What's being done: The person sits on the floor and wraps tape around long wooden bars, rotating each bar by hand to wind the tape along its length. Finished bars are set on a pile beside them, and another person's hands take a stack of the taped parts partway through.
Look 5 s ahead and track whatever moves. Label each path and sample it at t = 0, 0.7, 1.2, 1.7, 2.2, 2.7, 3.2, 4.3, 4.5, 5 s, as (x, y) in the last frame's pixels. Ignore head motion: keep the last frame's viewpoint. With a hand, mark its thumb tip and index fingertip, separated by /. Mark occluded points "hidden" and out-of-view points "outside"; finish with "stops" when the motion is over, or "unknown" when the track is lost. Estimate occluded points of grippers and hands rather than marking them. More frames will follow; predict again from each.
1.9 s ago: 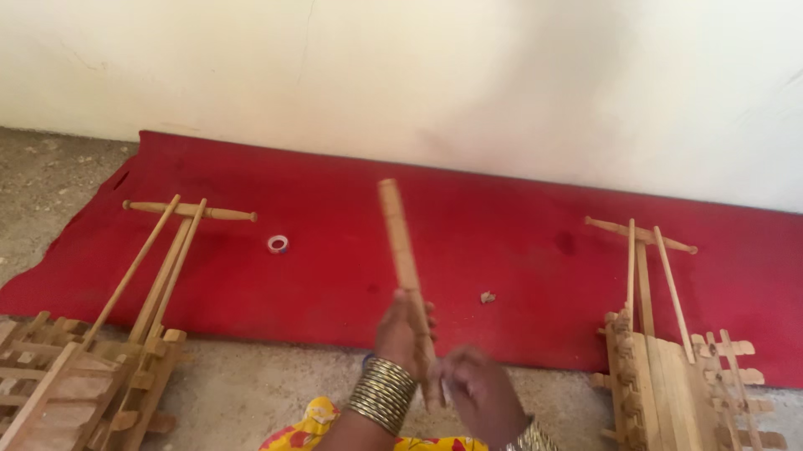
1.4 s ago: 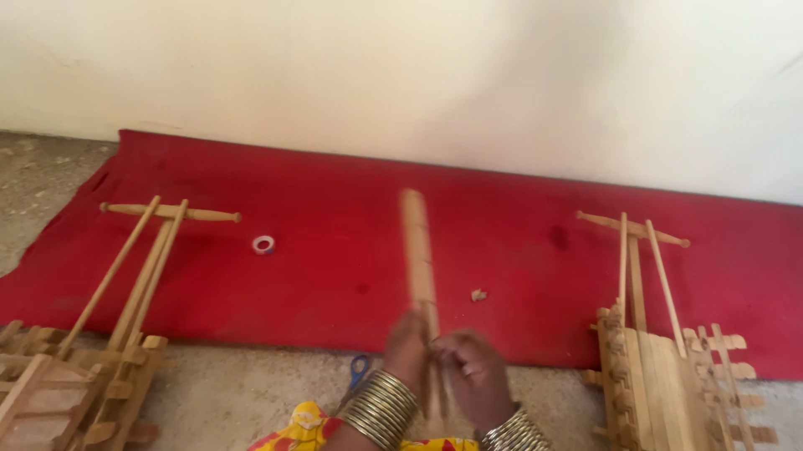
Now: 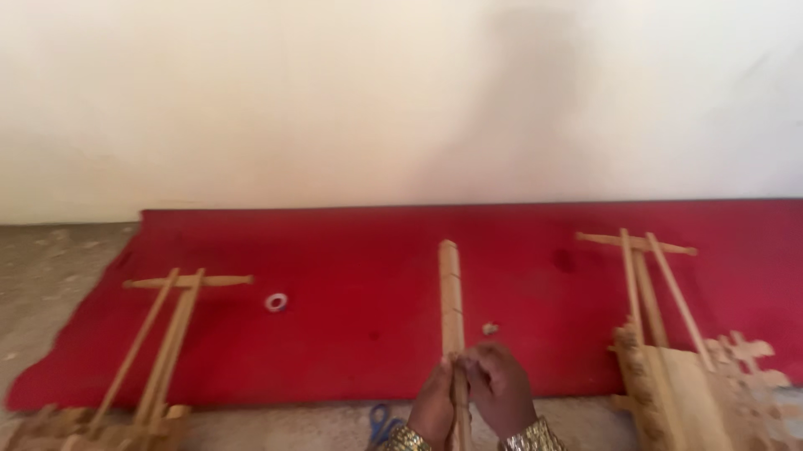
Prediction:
long wooden bar with grooves: (454, 351) (458, 354) (427, 348) (423, 346) (432, 348) (427, 344) (438, 351) (474, 361) (449, 348) (488, 367)
small scrap of sandpaper: (462, 360) (455, 365) (440, 388) (442, 389) (437, 393) (441, 384) hidden hidden hidden (497, 324)
left hand: (440, 360)/(464, 371) (441, 358)/(471, 370) (409, 343)/(440, 359) (411, 342)/(441, 345) (419, 345)/(451, 357) (415, 346)/(445, 353) (426, 350)/(447, 354) (474, 377)/(472, 343) (457, 365)/(451, 332) (478, 373)/(484, 350)
right hand: (470, 362)/(466, 359) (467, 367)/(459, 364) (453, 388)/(442, 386) (449, 391)/(442, 385) (448, 395)/(440, 388) (450, 389)/(446, 381) (458, 379)/(449, 378) (480, 343)/(477, 337) (466, 362)/(461, 354) (501, 328)/(496, 324)

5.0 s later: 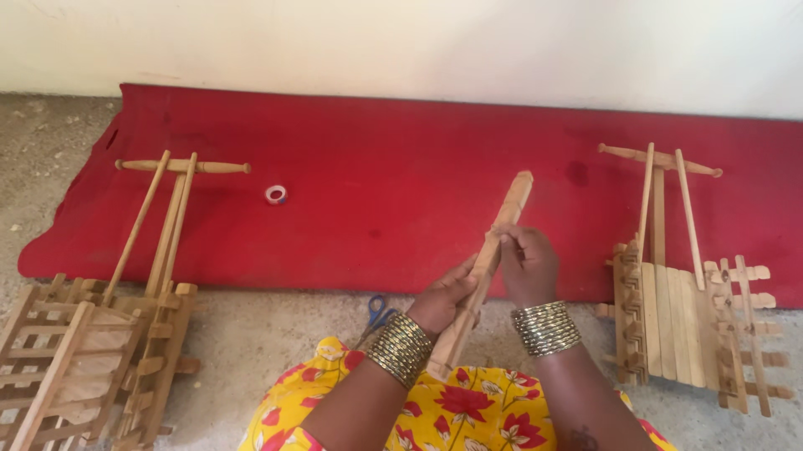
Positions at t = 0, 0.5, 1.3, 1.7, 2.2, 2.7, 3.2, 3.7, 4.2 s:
long wooden bar with grooves: (483, 272) (438, 251) (474, 280) (444, 279) (443, 252) (424, 262) (421, 266) (428, 263) (427, 260)
small scrap of sandpaper: (498, 232) (498, 235) (497, 240) (482, 245) (465, 250) hidden hidden hidden hidden
left hand: (472, 276)/(480, 256) (430, 250)/(447, 239) (467, 282)/(475, 257) (435, 263)/(455, 264) (433, 258)/(447, 241) (440, 252)/(440, 250) (422, 268)/(419, 254) (424, 249)/(418, 249) (416, 239)/(424, 246)
right hand: (501, 236)/(497, 232) (447, 275)/(442, 274) (504, 240)/(497, 237) (462, 264)/(456, 264) (471, 266)/(467, 260) (452, 274)/(445, 263) (455, 268)/(454, 261) (472, 263)/(472, 257) (487, 256)/(487, 250)

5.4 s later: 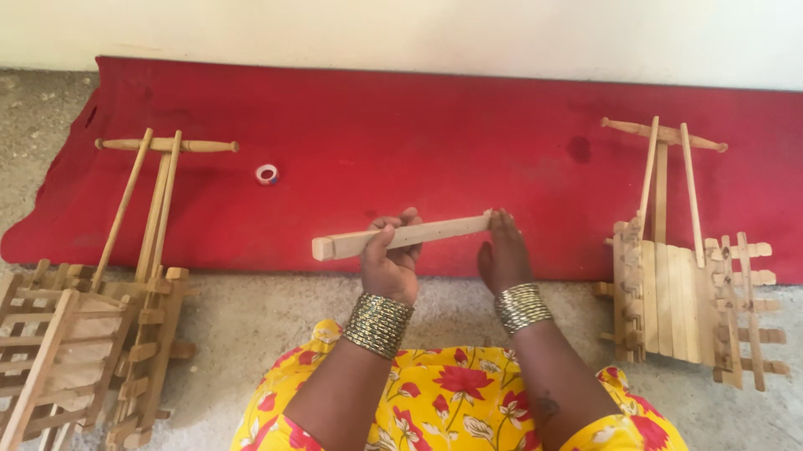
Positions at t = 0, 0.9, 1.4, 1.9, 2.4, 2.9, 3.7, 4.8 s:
long wooden bar with grooves: (409, 234) (416, 242) (411, 236) (397, 238) (387, 236) (358, 192) (477, 259) (450, 264)
left hand: (389, 228)/(391, 225) (392, 224)/(399, 223) (389, 227)/(388, 221) (370, 222)/(374, 227) (349, 215)/(366, 222) (384, 209)/(391, 204) (472, 261)/(479, 259) (446, 257)/(461, 265)
right hand: (487, 239)/(495, 207) (438, 249)/(429, 232) (471, 234)/(465, 226) (475, 231)/(473, 215) (445, 249)/(460, 234) (417, 263)/(431, 265) (482, 221)/(492, 184) (467, 254)/(449, 233)

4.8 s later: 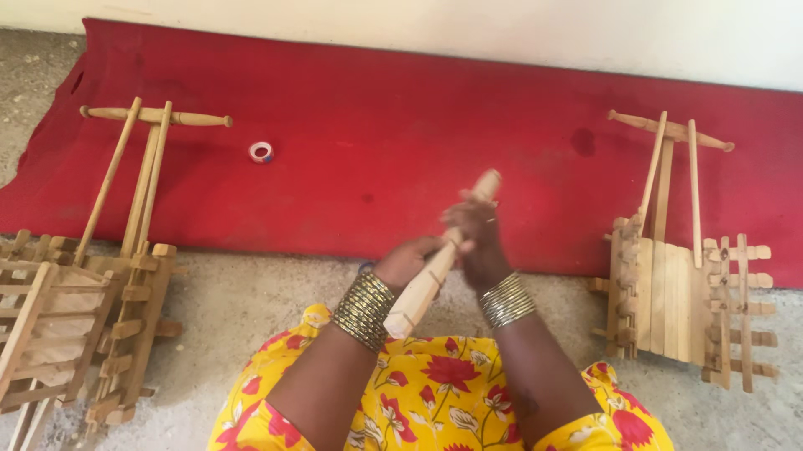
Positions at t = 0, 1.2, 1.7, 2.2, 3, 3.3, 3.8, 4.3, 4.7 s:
long wooden bar with grooves: (445, 253) (412, 225) (405, 230) (418, 237) (431, 256) (403, 265) (427, 246) stops
left hand: (442, 245)/(456, 255) (413, 219)/(430, 214) (408, 215)/(422, 216) (412, 221)/(424, 224) (389, 244)/(430, 245) (362, 259)/(410, 250) (386, 238)/(424, 237) (415, 235)/(436, 231) (418, 236)/(434, 232)
right hand: (463, 244)/(446, 222) (474, 225)/(463, 208) (418, 250)/(425, 216) (441, 241)/(440, 223) (460, 248)/(468, 220) (464, 236)/(479, 199) (469, 229)/(494, 199) (473, 236)/(479, 211) (430, 257)/(435, 233)

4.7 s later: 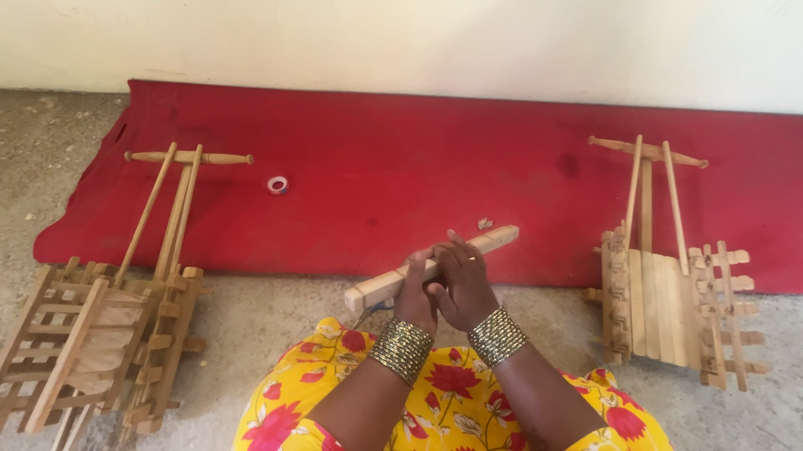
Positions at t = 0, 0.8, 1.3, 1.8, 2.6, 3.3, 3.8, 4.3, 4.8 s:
left hand: (421, 256)/(437, 252) (412, 255)/(418, 255) (393, 255)/(422, 241) (381, 252)/(413, 234) (416, 246)/(416, 244) (427, 252)/(422, 244) (422, 256)/(418, 246) (428, 255)/(424, 243) (428, 248)/(425, 240)
right hand: (433, 275)/(437, 252) (451, 269)/(452, 252) (434, 279)/(432, 252) (463, 251)/(463, 249) (426, 271)/(428, 244) (440, 261)/(442, 248) (422, 270)/(423, 245) (457, 255)/(464, 257) (448, 255)/(453, 247)

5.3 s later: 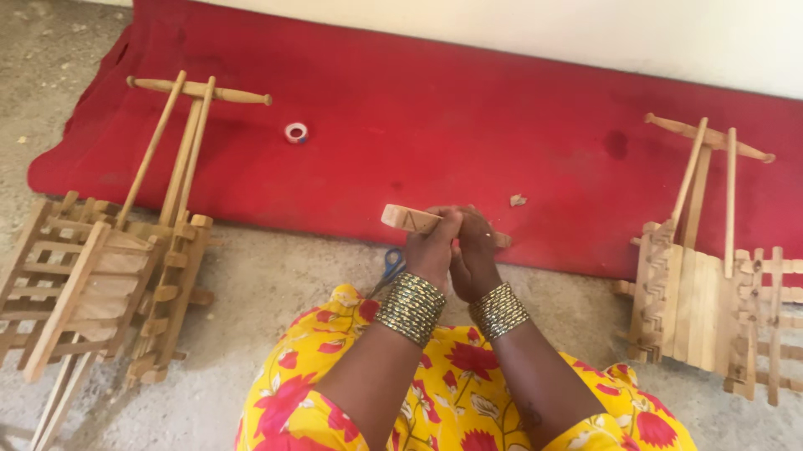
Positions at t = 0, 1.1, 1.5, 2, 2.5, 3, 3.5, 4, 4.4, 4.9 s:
long wooden bar with grooves: (449, 228) (420, 187) (404, 172) (431, 196) (442, 217) (469, 218) (487, 235) (453, 223) (475, 238) (482, 249)
small scrap of sandpaper: hidden hidden hidden (467, 248) (490, 236) (467, 239) (492, 226) (487, 225) (483, 224) hidden
left hand: (453, 216)/(454, 215) (423, 188)/(434, 183) (426, 193)/(440, 193) (440, 205)/(444, 199) (443, 212)/(452, 214) (457, 218)/(477, 225) (475, 234)/(494, 241) (442, 217)/(458, 220) (464, 232)/(480, 242) (477, 243)/(491, 252)
right hand: (451, 244)/(448, 217) (478, 236)/(498, 228) (466, 258)/(477, 249) (478, 236)/(469, 227) (485, 239)/(479, 228) (481, 247)/(472, 236) (508, 224)/(502, 217) (467, 256)/(452, 245) (495, 231)/(483, 220) (493, 226)/(491, 219)

